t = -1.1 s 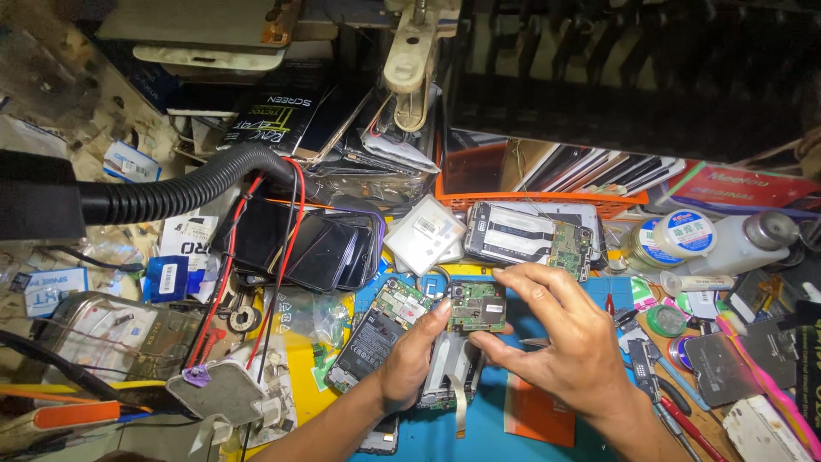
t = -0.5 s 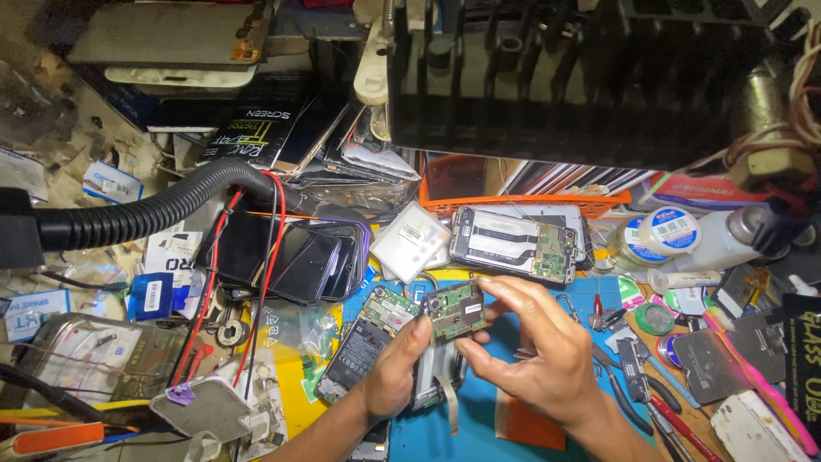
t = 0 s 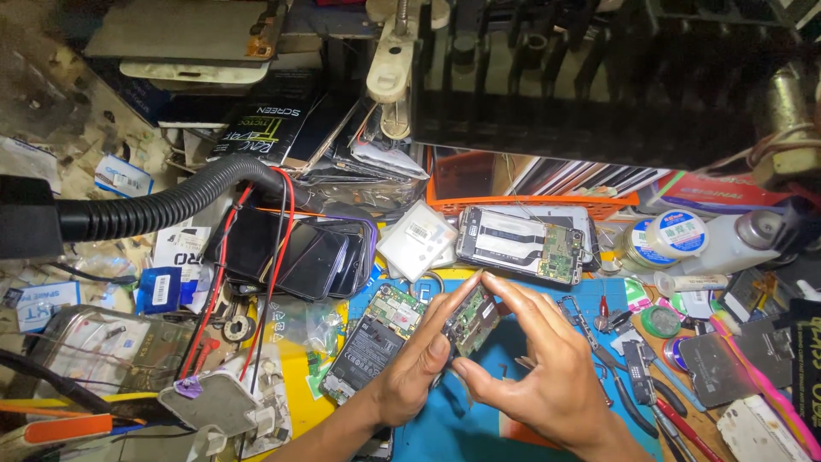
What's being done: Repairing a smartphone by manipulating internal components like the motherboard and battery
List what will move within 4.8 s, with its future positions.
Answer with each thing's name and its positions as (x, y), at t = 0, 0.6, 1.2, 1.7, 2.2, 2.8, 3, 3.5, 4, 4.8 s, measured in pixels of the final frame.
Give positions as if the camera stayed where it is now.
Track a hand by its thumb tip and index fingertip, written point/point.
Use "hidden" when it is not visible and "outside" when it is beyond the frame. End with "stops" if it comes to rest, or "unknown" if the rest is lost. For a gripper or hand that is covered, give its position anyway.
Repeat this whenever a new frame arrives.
small green motherboard: (471, 320) (534, 277) (505, 281) (479, 265) (462, 280) (468, 299) (470, 302) (469, 309) (445, 293) (503, 376)
silver phone frame with ribbon cable: (445, 353) (442, 334) (444, 339) (435, 327) (539, 261) (612, 236) (583, 237) (545, 238) (574, 328) (574, 327)
thin dark tweezers: (527, 363) (574, 343) (559, 333) (525, 343) (634, 296) hidden hidden hidden hidden hidden
left hand: (443, 340)/(473, 281) (414, 296)/(475, 301) (430, 306)/(468, 293) (414, 295)/(451, 288) (438, 302)/(447, 277) (445, 305)/(444, 267) (445, 306)/(445, 268) (449, 308)/(449, 272) (423, 294)/(424, 262) (487, 364)/(507, 347)
right hand: (460, 363)/(485, 278) (562, 295)/(522, 263) (526, 289)/(514, 279) (474, 337)/(469, 324) (579, 284)/(573, 257) (651, 240)/(647, 216) (620, 229)/(603, 215) (572, 217)/(559, 216) (604, 305)/(583, 291) (620, 337)/(600, 300)

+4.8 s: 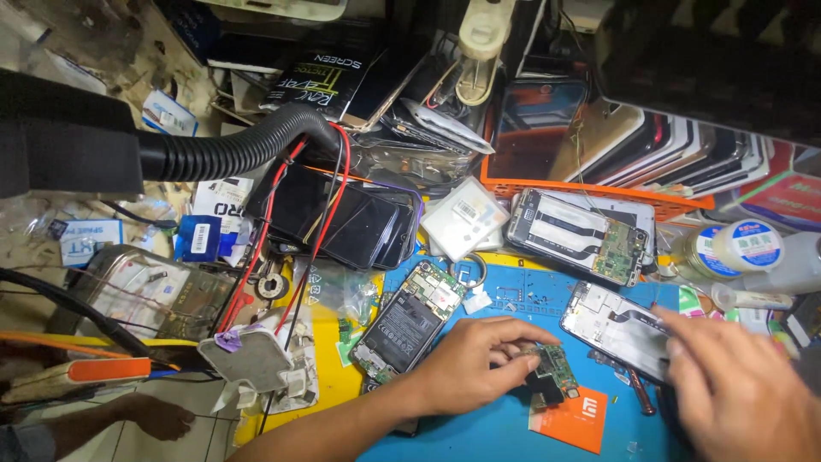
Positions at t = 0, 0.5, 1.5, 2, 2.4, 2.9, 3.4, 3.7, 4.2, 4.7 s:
small green motherboard: (549, 373) (536, 374) (536, 390) (522, 388) stops
open phone with black battery: (408, 322) (408, 322) (408, 322) (408, 322) (425, 327) (499, 326) (578, 315) (565, 315) (570, 319) (585, 326)
left hand: (534, 359)/(557, 344) (531, 351)/(551, 337) (533, 372)/(546, 359) (495, 365)/(475, 346) (437, 347)/(405, 267) (490, 355)/(466, 274) (536, 307)/(533, 256) (526, 309)/(518, 261) (525, 306)/(518, 265) (535, 311)/(543, 285)
right hand: (678, 350)/(661, 308) (622, 322)/(647, 288) (675, 286)/(693, 262) (506, 321)/(500, 293) (495, 327)/(484, 298) (517, 325)/(515, 283) (576, 283)/(570, 250) (577, 283)/(562, 249) (580, 281)/(559, 251) (579, 292)/(555, 258)

